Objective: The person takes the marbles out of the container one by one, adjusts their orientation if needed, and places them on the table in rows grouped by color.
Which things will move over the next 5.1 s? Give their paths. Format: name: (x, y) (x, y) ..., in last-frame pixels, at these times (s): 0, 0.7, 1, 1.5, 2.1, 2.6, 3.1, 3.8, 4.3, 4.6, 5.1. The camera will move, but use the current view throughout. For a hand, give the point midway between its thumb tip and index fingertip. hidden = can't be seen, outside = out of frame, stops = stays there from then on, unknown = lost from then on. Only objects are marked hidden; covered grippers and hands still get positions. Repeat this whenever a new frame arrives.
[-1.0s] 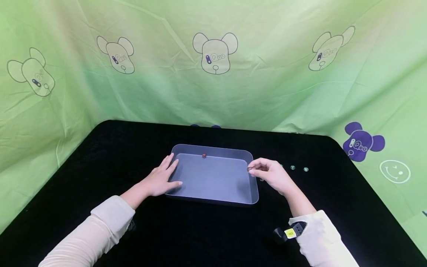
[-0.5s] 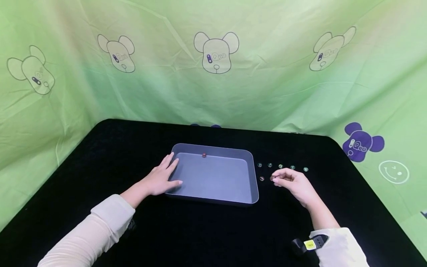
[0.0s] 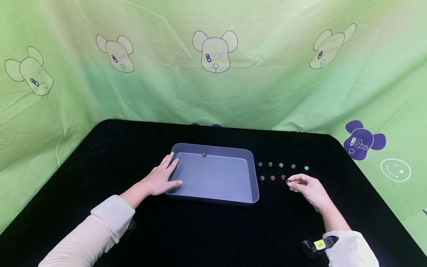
red glass marble: (288, 182) (296, 179) stops
right hand: (299, 183) (307, 179) (307, 178) (306, 177) (306, 178) (308, 179) (294, 175) (267, 172) (250, 167) (238, 163) (228, 153)

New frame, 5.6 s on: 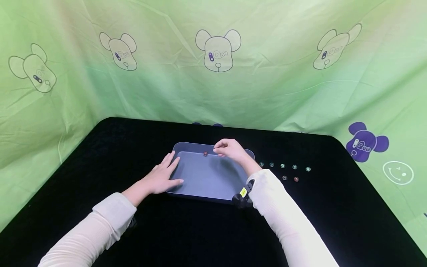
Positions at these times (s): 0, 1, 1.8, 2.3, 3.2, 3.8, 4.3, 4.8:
red glass marble: (206, 154) (206, 154) (206, 155) (208, 159) (219, 156) (228, 161) (248, 165) (266, 170)
right hand: (225, 150) (217, 153) (217, 157) (219, 160) (229, 157) (239, 161) (259, 166) (278, 170)

